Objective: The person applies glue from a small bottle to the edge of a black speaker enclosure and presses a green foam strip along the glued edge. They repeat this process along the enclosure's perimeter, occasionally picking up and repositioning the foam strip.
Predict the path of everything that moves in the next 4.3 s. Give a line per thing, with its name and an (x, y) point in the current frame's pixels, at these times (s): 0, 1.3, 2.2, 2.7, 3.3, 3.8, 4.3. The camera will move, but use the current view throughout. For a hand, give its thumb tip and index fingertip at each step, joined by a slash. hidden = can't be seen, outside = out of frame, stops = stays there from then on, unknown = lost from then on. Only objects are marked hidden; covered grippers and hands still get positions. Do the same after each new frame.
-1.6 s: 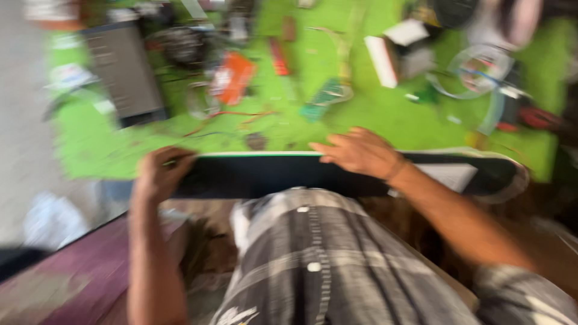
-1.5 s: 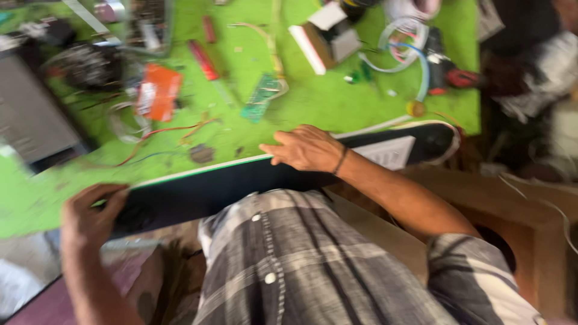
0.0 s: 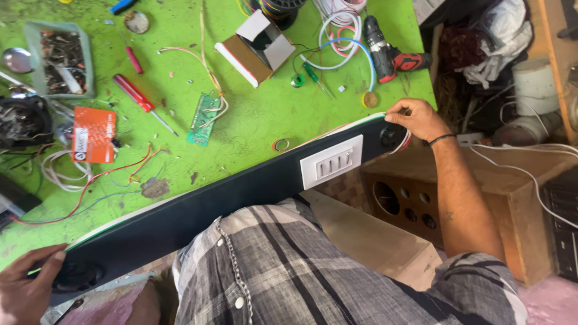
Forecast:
green and white foam strip: (257, 164) (208, 184) (226, 181) (243, 169) (271, 156) (262, 156) (263, 154)
left hand: (61, 253)/(62, 247) (53, 257)/(56, 246) (83, 247)/(83, 230) (93, 235)/(86, 229) (93, 240)/(94, 235) (92, 242)/(93, 235) (90, 245)/(92, 237)
right hand: (388, 118)/(389, 114) (103, 238)/(84, 230) (123, 228)/(107, 225) (261, 170)/(248, 159) (317, 149)/(302, 133) (363, 123)/(356, 117) (380, 117)/(373, 114)

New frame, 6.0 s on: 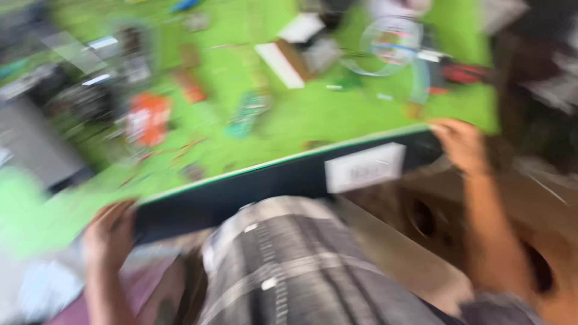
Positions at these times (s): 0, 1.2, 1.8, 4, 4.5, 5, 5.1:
green and white foam strip: (294, 157) (278, 158) (288, 158) (274, 164) (278, 158) (280, 156) (283, 156)
left hand: (126, 211)/(127, 203) (111, 219)/(110, 215) (109, 209)/(112, 206) (99, 223)/(107, 207) (101, 216)/(110, 205) (98, 214)/(106, 210) (103, 221)/(111, 208)
right hand: (437, 129)/(434, 124) (420, 130)/(421, 128) (445, 130)/(437, 124) unknown

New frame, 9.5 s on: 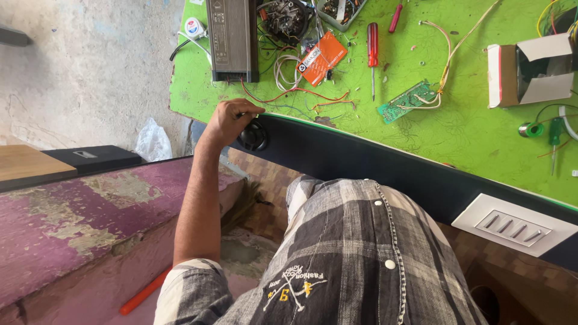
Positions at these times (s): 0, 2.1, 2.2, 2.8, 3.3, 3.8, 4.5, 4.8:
green and white foam strip: (424, 160) (426, 162) (426, 162) (394, 151) (374, 156) (376, 159) (392, 162) (411, 152)
left hand: (251, 114)/(261, 108) (257, 118)/(259, 110) (257, 117)/(258, 110) (253, 120)/(256, 111) (254, 121)/(256, 115) (254, 121)/(254, 116) (253, 126)/(253, 120) (254, 124)/(258, 119)

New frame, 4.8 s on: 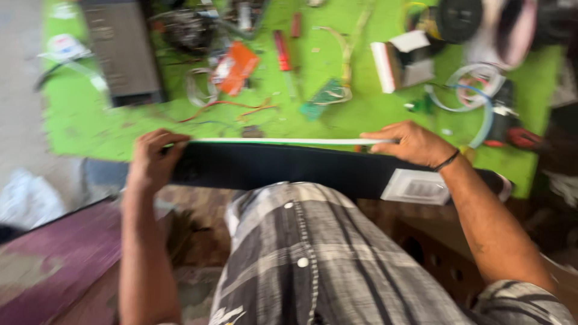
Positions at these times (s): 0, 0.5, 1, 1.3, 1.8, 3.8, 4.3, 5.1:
green and white foam strip: (343, 142) (357, 152) (358, 150) (357, 152) (356, 151) (345, 149) stops
left hand: (182, 147)/(185, 141) (174, 141)/(178, 135) (170, 144)/(174, 136) (172, 144)/(175, 137) (174, 144)/(178, 136) (178, 142)/(182, 134) (173, 145)/(186, 135) (180, 140)/(181, 134)
right hand: (378, 150)/(367, 137) (515, 173)/(510, 172) (500, 173)/(497, 170) (504, 177)/(497, 168) (497, 171)/(495, 170) unknown

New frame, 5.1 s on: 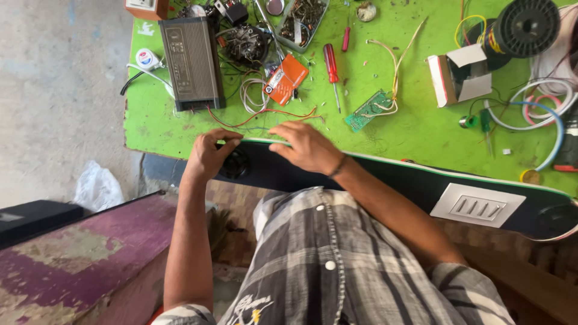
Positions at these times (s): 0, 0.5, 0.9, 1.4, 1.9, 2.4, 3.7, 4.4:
green and white foam strip: (393, 162) (347, 169) (342, 152) (341, 144) (345, 143) (346, 142) (402, 155) (401, 156)
left hand: (235, 143)/(235, 138) (231, 152)/(237, 146) (233, 136)/(240, 129) (236, 132)/(243, 125) (237, 133)/(243, 126) (238, 134)/(237, 128) (226, 139)/(224, 135) (222, 139)/(219, 135)
right hand: (281, 150)/(280, 134) (257, 159)/(251, 149) (254, 139)/(251, 131) (245, 133)/(243, 126) (250, 133)/(247, 127) (260, 137)/(255, 128) (555, 181)/(551, 171) (577, 195)/(567, 185)

